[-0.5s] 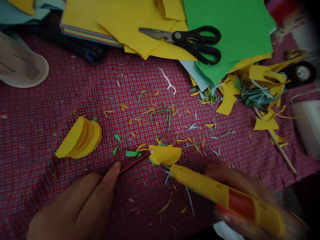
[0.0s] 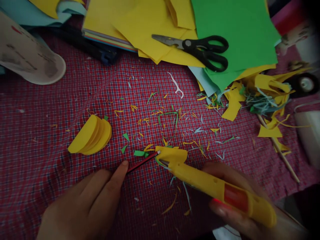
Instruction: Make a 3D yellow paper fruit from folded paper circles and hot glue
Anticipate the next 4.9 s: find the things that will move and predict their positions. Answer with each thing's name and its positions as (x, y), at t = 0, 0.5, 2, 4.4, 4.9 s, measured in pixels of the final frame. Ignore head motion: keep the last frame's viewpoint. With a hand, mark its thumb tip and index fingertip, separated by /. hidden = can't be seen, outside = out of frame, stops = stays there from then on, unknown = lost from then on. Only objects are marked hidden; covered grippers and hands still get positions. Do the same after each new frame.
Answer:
yellow hot glue gun: (222, 191) (216, 177) (214, 175) hidden hidden
red pencil: (126, 171) (126, 190) (130, 179) hidden hidden
folded yellow paper circle: hidden hidden hidden (91, 138) (73, 137)
left hand: (110, 189)/(126, 167) (114, 198)/(126, 185) (121, 191)/(129, 177) (81, 146)/(72, 141) (46, 143)/(61, 141)
right hand: (205, 203)/(199, 183) (207, 191)/(199, 178) (205, 189)/(197, 175) unknown

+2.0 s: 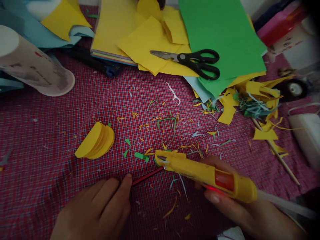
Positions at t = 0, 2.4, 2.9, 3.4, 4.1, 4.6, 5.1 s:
yellow hot glue gun: (211, 177) hidden hidden (258, 163) stops
red pencil: (131, 184) hidden hidden (18, 193) stops
folded yellow paper circle: hidden (96, 143) (81, 143) (125, 208) (117, 186) (103, 162) (150, 178)
creased yellow paper circle: hidden hidden hidden (123, 175) (115, 154) (97, 151) (106, 156)
left hand: (123, 195)/(130, 181) (88, 151)/(79, 146) (59, 148)/(70, 146) (100, 207)/(100, 216) (106, 191)/(102, 172) (76, 171)/(74, 166) (81, 176)/(88, 161)

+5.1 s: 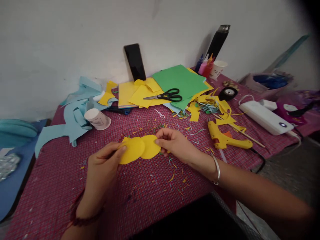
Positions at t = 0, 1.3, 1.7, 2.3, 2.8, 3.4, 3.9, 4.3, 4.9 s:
glued stack of folded yellow circles: (166, 148) (166, 148) (166, 148) (166, 148) (166, 148) (166, 148) (163, 144) (164, 141) (163, 140)
folded yellow paper circle: (151, 146) (174, 156) (171, 161) (168, 161) (169, 168) (157, 171) (157, 169) (157, 168) (152, 170)
creased yellow paper circle: (131, 150) (117, 145) stops
right hand: (155, 142)/(157, 141) (187, 166)/(177, 157) (184, 169)/(177, 166) (177, 167)/(183, 170) (179, 173)/(184, 177) (184, 161)/(174, 155) (181, 161)/(168, 150) (178, 157)/(169, 145) (176, 152)/(168, 147)

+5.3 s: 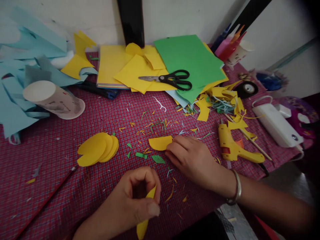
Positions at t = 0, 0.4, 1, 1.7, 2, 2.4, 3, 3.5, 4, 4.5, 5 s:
glued stack of folded yellow circles: (161, 143) (161, 145) (166, 154) (166, 154) (166, 154) (166, 154) (166, 154) (166, 154) (166, 154) (167, 153) (168, 151)
folded yellow paper circle: (145, 213) (117, 177) (143, 196) (150, 186) (156, 184) (156, 189) outside (186, 196) (184, 222) (181, 202) (180, 199)
folded yellow paper circle: hidden hidden hidden hidden hidden hidden hidden (117, 197) (131, 197) stops
left hand: (164, 206)/(151, 200) (120, 147)/(129, 165) (149, 169)/(143, 174) (151, 166)/(145, 174) (152, 170)/(144, 165) (153, 180)/(145, 178) outside (108, 201)/(102, 192) (161, 185)/(165, 182) (162, 164)/(163, 160) (166, 159)/(164, 158)
right hand: (168, 152)/(170, 155) (169, 154)/(170, 157) (175, 185)/(169, 182) (156, 209)/(147, 186) (167, 188)/(166, 195) unknown

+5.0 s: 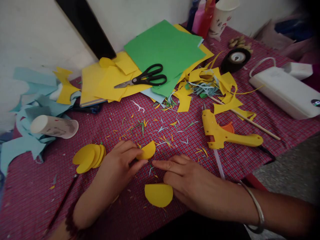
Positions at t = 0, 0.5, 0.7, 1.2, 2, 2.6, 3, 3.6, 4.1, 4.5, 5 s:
folded yellow paper circle: (158, 195) (155, 190) (156, 189) (157, 190) (155, 189) (156, 190) (157, 190) (157, 191) (160, 222) outside (150, 153)
left hand: (145, 158)/(144, 158) (137, 148)/(138, 137) (136, 145)/(134, 130) (136, 140)/(135, 127) (140, 151)/(140, 157) (140, 154)/(138, 145) (141, 159)/(137, 143) (139, 173)/(143, 175) (154, 208)/(166, 196) outside/(149, 226) (136, 193)/(145, 187)
right hand: (170, 184)/(165, 186) (163, 180)/(158, 178) (162, 179)/(159, 178) (163, 178)/(160, 179) (162, 178)/(159, 178) (163, 180)/(159, 178) (163, 178)/(160, 178) (176, 184)/(170, 184) (174, 209)/(171, 216) (164, 228)/(156, 211) (153, 141)/(157, 144)

